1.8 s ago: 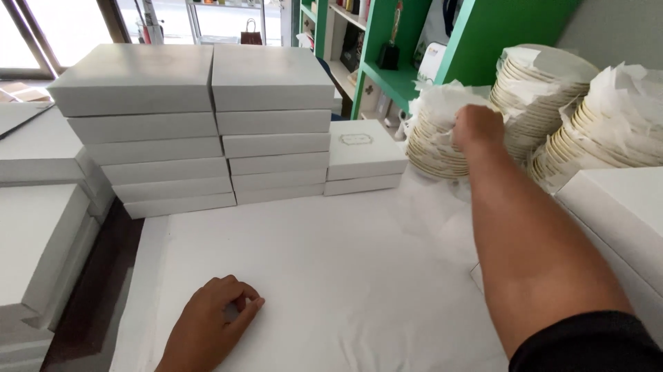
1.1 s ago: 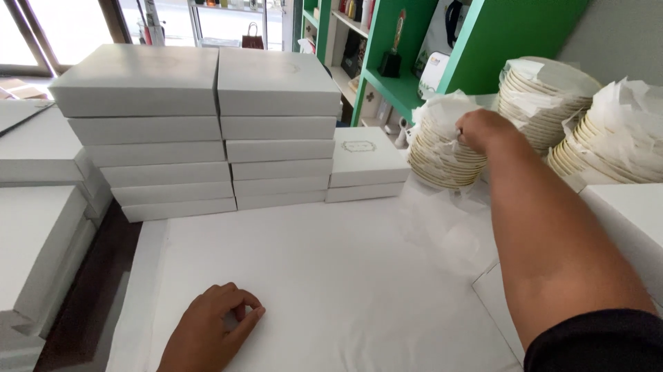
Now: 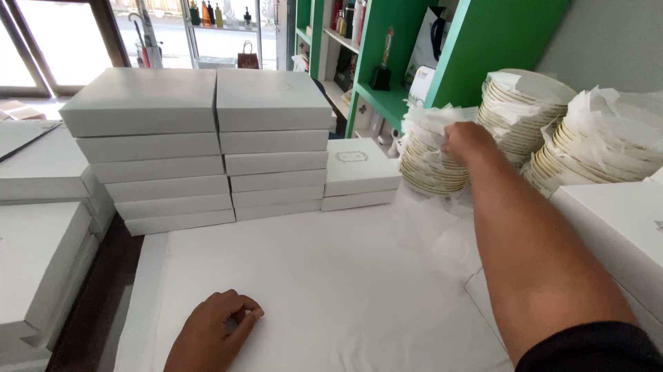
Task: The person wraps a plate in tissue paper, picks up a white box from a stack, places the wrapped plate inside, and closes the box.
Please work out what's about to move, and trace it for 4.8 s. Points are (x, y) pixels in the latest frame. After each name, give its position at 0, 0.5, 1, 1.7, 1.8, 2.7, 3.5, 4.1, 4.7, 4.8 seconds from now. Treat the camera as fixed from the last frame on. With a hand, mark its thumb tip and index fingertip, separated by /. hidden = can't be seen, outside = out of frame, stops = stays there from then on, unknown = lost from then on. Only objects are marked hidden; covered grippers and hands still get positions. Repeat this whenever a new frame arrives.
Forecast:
white gold-rimmed plate: (437, 126) (455, 99) (376, 155) (319, 368) (315, 361) (316, 361) outside stops
white tissue paper sheet: (431, 121) (452, 86) (373, 144) (318, 332) (316, 326) (315, 320) (317, 324) (322, 347) (337, 285) (361, 265)
left hand: (256, 312)/(258, 322) (256, 311)/(260, 318) (248, 301)/(261, 300) (255, 350)/(277, 318) (254, 347)/(279, 318) (246, 367)/(278, 305) (252, 337)/(231, 358) (240, 296)/(245, 305) (287, 326)/(268, 302) (272, 317)/(256, 282)
right hand: (443, 150)/(449, 150) (457, 110)/(468, 108) (399, 211)/(416, 213) unknown

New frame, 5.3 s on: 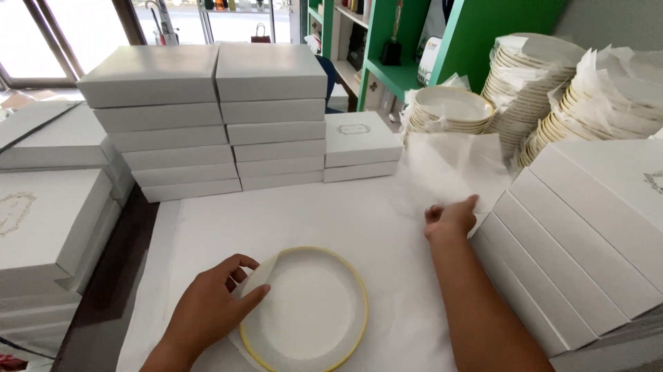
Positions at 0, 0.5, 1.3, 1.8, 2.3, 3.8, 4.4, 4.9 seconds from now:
white gold-rimmed plate: (305, 309) (300, 310) (326, 259) (368, 212) (359, 212) stops
white tissue paper sheet: (454, 174) (448, 189) stops
white tissue paper sheet: (259, 279) (254, 282) (282, 325) (288, 299) (279, 255) (289, 232) (285, 225) (297, 298)
left hand: (265, 289)/(258, 277) (256, 305)/(261, 296) (254, 273)/(242, 302) (236, 263)/(239, 276) (207, 247)/(214, 247) (193, 242)/(223, 254) (200, 242)/(218, 250) (229, 332)/(206, 338)
right hand: (475, 197)/(455, 201) (384, 203)/(368, 210) (359, 218)/(368, 236) (405, 207)/(414, 224) (367, 196)/(374, 198) (359, 214)/(352, 208) (364, 195)/(363, 194) (356, 245)/(358, 234)

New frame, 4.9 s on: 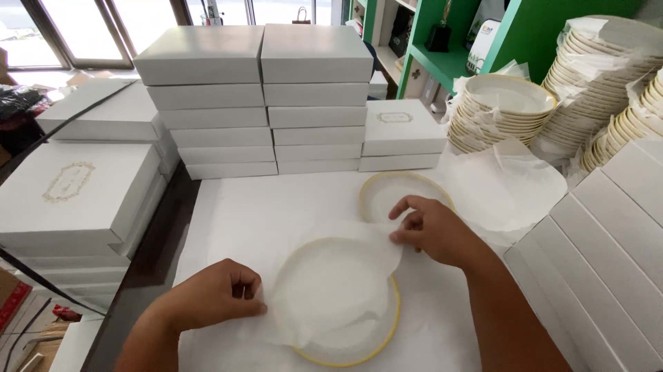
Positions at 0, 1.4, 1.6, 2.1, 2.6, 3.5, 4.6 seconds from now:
white gold-rimmed plate: (404, 196) (404, 196) (404, 196) (404, 196) (404, 196) (404, 196) (367, 247)
white tissue paper sheet: (329, 284) (336, 288) (365, 200) (321, 291) (326, 291) (340, 283) (327, 310)
left hand: (262, 309)/(241, 312) (276, 276)/(284, 244) (264, 243)/(262, 208) (279, 316)/(303, 222) (290, 278)/(266, 208) (272, 274)/(279, 220) (267, 281)/(270, 224)
right hand: (393, 237)/(395, 226) (391, 229)/(404, 239) (419, 199)/(411, 200) (384, 329)/(388, 336) (371, 370)/(379, 327) (383, 253)/(387, 224) (402, 304)/(375, 285)

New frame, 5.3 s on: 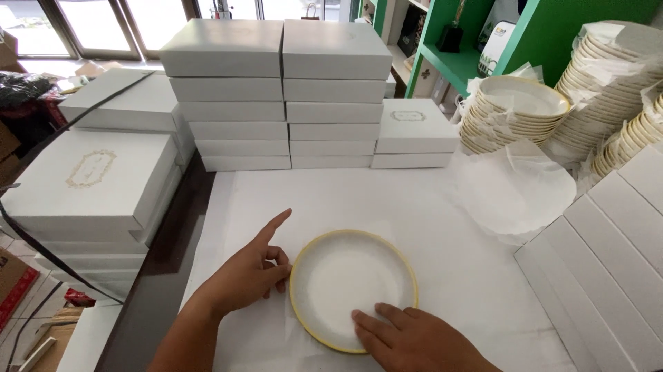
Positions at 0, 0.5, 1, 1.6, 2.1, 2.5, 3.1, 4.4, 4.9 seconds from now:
white gold-rimmed plate: (353, 290) (354, 290) (363, 304) (362, 296) stops
white tissue paper sheet: (350, 298) (353, 295) (361, 309) hidden hidden hidden hidden hidden hidden
white cardboard box with gold emblem: (91, 175) (91, 175) (91, 175) (95, 178) (163, 143) (362, 99) (350, 186) (347, 198) (357, 198)
left hand: (286, 270)/(291, 213) (302, 271)/(276, 282) (306, 282)/(286, 294) (138, 230)/(118, 186) (132, 216)/(77, 183) (293, 150)/(258, 138) (338, 202)/(310, 171) (335, 198)/(326, 181) (305, 178)/(314, 185)
right hand: (381, 347)/(361, 327) (397, 271)/(385, 269) (407, 285)/(391, 275) (429, 245)/(427, 274) (437, 234)/(434, 228) (375, 157)/(390, 143) (367, 205)/(369, 166) (373, 206)/(374, 199) (393, 176)/(403, 189)

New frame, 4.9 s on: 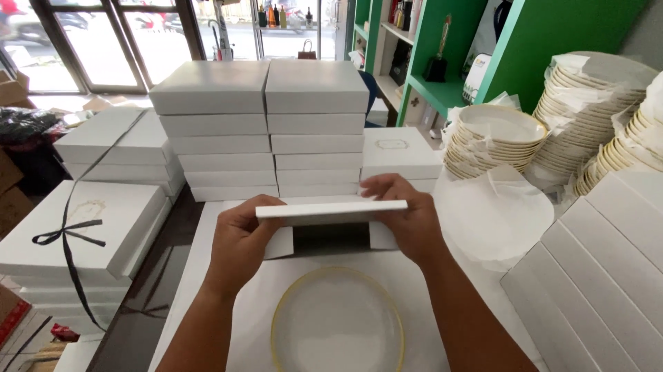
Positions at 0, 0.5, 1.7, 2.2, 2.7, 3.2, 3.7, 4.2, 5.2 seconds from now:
white gold-rimmed plate: (338, 327) (338, 327) (338, 327) (338, 327) (338, 327) (338, 327) (348, 335) (389, 329) (423, 303)
white cardboard box with gold emblem: (329, 227) (323, 221) (315, 208) (328, 198) (332, 206) (334, 199) (342, 211) (348, 216) (373, 242)
left hand: (279, 208)/(288, 215) (275, 206)/(283, 223) (304, 225)/(255, 196) (236, 197)/(243, 190) (265, 230)/(287, 222) (280, 237)/(304, 196) (287, 241)/(312, 208) (289, 244)/(320, 212) (339, 297)/(339, 303)
right hand: (365, 204)/(375, 217) (358, 221)/(384, 193) (379, 186)/(380, 191) (394, 177)/(392, 188) (395, 176)/(393, 185) (419, 194)/(450, 180) (406, 343)/(388, 322) (425, 358)/(451, 369) (474, 317)/(459, 322)

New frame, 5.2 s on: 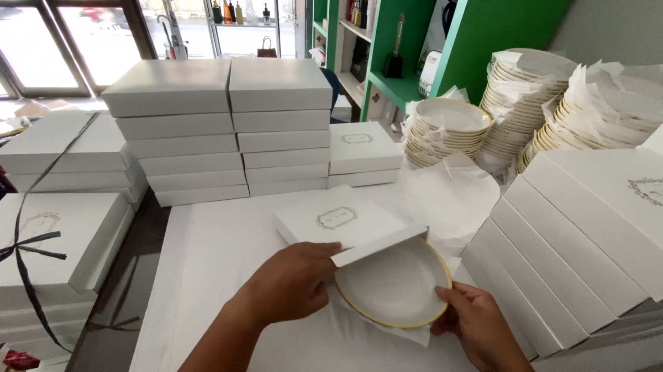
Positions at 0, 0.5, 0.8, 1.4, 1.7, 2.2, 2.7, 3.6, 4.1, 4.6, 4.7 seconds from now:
white gold-rimmed plate: (393, 279) (413, 285) (386, 260) (335, 214) (308, 190) (313, 200) (313, 211) (322, 210) hidden hidden hidden
white gold-rimmed plate: hidden hidden hidden hidden (313, 201) (315, 210) (315, 221) (320, 221) hidden hidden hidden
white tissue paper sheet: (399, 329) hidden hidden hidden (267, 202) (274, 207) (270, 216) hidden hidden hidden hidden
white cardboard box with gold emblem: (344, 225) (374, 238) (376, 241) (347, 224) (315, 201) (318, 233) (318, 239) (318, 238) (321, 240) stops
left hand: (316, 283)/(316, 288) (367, 337)/(371, 307) (371, 361)/(373, 308) (317, 250)/(318, 236) (295, 236)/(242, 257) (288, 249)/(272, 239) (285, 247)/(232, 187) (258, 229)/(263, 218) (254, 229)/(230, 205) (247, 228)/(260, 219) (249, 225)/(262, 219)
right hand: (438, 288)/(426, 294) (428, 265)/(414, 268) (413, 253)/(399, 241) (446, 216)/(409, 228) (369, 220)/(393, 172) (338, 232)/(350, 215) (354, 233)/(385, 182) (356, 232)/(396, 185) (388, 223)/(393, 209) (393, 220)/(394, 210) (394, 219)/(393, 210)

